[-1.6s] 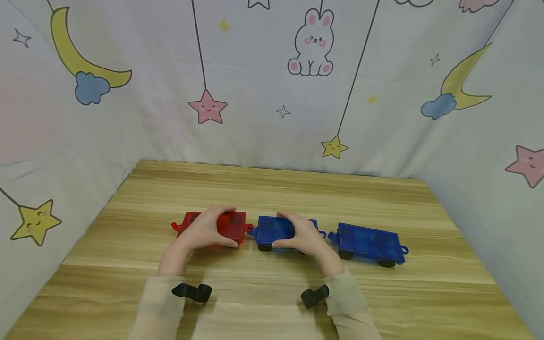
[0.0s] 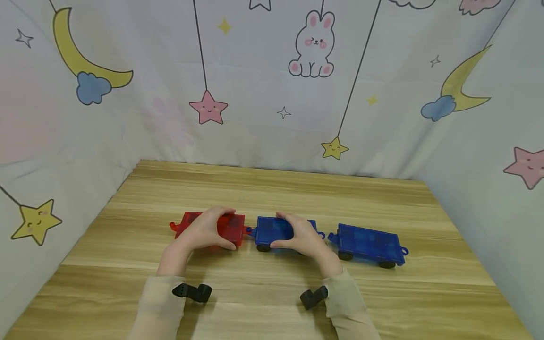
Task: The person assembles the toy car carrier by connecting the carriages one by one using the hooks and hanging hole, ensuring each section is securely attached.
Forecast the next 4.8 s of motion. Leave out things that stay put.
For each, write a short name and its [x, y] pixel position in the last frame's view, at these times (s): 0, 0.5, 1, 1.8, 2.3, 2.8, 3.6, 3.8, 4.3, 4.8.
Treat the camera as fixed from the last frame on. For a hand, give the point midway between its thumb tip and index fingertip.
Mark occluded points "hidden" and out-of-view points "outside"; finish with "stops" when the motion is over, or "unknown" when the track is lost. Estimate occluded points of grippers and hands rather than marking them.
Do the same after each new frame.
left hand: [233, 227] [232, 227] [234, 224] [290, 215] [295, 229] [293, 230] unknown
right hand: [269, 227] [267, 227] [272, 225] [341, 224] [337, 230] stops

